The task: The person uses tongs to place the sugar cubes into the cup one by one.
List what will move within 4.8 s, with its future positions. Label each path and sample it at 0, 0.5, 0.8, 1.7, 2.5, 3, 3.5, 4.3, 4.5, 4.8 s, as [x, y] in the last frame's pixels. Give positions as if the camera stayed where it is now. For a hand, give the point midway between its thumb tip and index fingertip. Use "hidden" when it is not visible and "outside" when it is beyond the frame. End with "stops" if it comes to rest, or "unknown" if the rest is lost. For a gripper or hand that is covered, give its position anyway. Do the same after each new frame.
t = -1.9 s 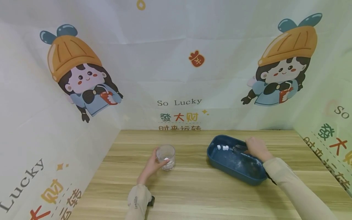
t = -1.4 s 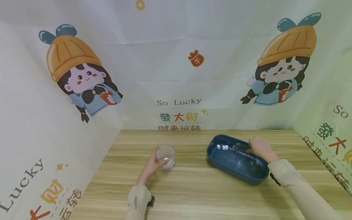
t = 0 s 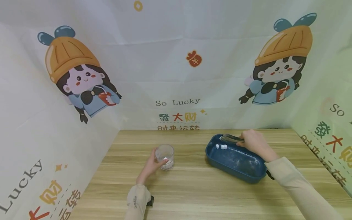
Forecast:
metal tongs: [233, 139] [221, 137] [213, 136] [184, 140] [176, 145] [177, 146] [181, 143] [208, 134] [214, 133] [221, 132]
white sugar cube: [222, 138] [209, 136] [201, 136] [172, 140] hidden hidden hidden hidden hidden hidden
right hand: [230, 142] [220, 141] [214, 139] [187, 143] [177, 146] [179, 147] [184, 145] [208, 137] [214, 135] [220, 135]

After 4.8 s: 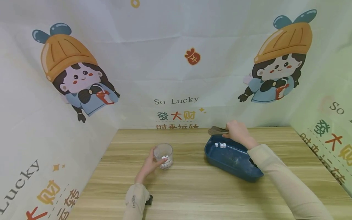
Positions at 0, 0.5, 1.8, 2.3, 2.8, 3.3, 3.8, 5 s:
metal tongs: [220, 131] [229, 133] [233, 141] [232, 143] [234, 143] [236, 142] [236, 138] [222, 128]
white sugar cube: [224, 145] [224, 145] [224, 145] [224, 145] [226, 144] [227, 143] [228, 138] [209, 126]
right hand: [218, 134] [226, 135] [228, 141] [227, 142] [229, 142] [232, 142] [234, 140] [222, 133]

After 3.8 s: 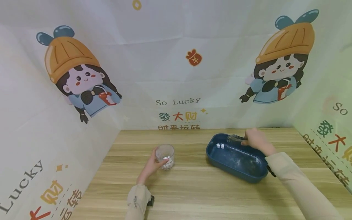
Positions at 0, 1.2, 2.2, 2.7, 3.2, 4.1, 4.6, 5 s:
metal tongs: [238, 139] [223, 128] [188, 130] [178, 136] [176, 139] [178, 140] [187, 141] [199, 140]
white sugar cube: [229, 138] [211, 127] [175, 128] [166, 136] [165, 139] hidden hidden hidden
right hand: [236, 141] [223, 134] [189, 133] [182, 138] [178, 140] [181, 141] [190, 142] [201, 142]

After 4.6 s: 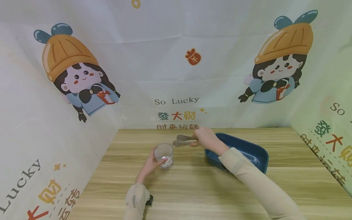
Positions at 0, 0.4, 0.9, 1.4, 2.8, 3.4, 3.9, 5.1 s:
metal tongs: [186, 141] [198, 140] [215, 137] [231, 137] [228, 144] [229, 144] [233, 144] [231, 139]
white sugar cube: [221, 146] [221, 146] [221, 146] [221, 146] [221, 146] [221, 145] [224, 144] [219, 138]
right hand: [189, 142] [200, 142] [213, 142] [228, 140] [225, 144] [225, 143] [229, 143] [228, 141]

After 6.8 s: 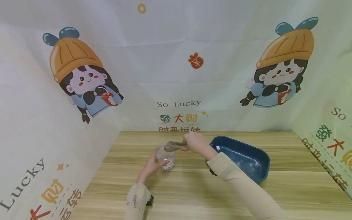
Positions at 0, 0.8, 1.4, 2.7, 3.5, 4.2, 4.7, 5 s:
metal tongs: [177, 146] [176, 147] [179, 148] [207, 149] [223, 147] stops
right hand: [178, 146] [177, 148] [181, 148] [204, 150] [220, 149] [226, 147] [222, 144] [221, 144]

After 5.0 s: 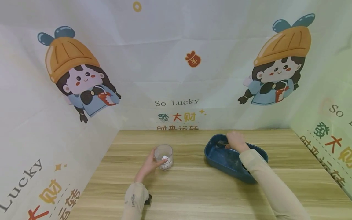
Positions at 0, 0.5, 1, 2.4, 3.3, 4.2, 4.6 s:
metal tongs: [223, 144] [223, 144] [225, 145] [230, 139] [202, 136] [177, 141] [174, 144]
white sugar cube: [217, 147] [217, 146] [218, 146] [218, 137] [188, 135] [165, 141] [162, 144]
right hand: [219, 142] [220, 143] [222, 144] [228, 142] [203, 141] [178, 142] [175, 145]

